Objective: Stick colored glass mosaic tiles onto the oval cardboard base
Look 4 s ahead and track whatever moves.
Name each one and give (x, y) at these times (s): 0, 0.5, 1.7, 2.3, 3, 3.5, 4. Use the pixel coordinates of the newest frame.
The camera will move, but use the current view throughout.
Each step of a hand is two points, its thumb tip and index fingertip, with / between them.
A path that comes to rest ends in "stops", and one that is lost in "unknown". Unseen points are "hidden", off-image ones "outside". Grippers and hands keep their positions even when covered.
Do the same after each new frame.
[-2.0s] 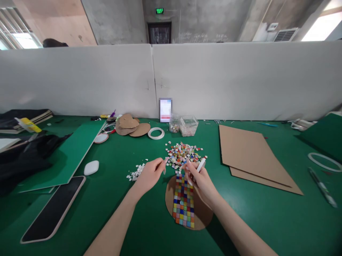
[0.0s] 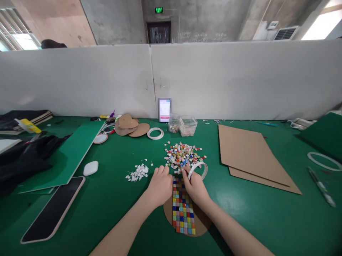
left hand: (171, 178)/(168, 186) (170, 175)/(168, 184) (170, 179)/(170, 186) (170, 174)/(167, 183) (168, 176)/(168, 179) (166, 177)/(167, 180) (167, 170)/(166, 176)

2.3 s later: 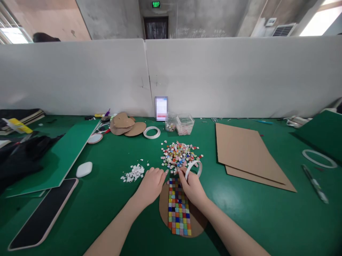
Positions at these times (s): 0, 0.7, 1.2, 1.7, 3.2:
white tape roll: (193, 171) (194, 170) (193, 171) (197, 170) (201, 168)
left hand: (166, 174)/(163, 183) (164, 176)/(164, 179) (162, 177)/(163, 180) (162, 170)/(162, 177) (166, 159)/(166, 167)
right hand: (179, 170)/(176, 175) (180, 171)/(176, 176) (180, 171)/(177, 177) (182, 169)/(179, 173) (187, 165)/(183, 166)

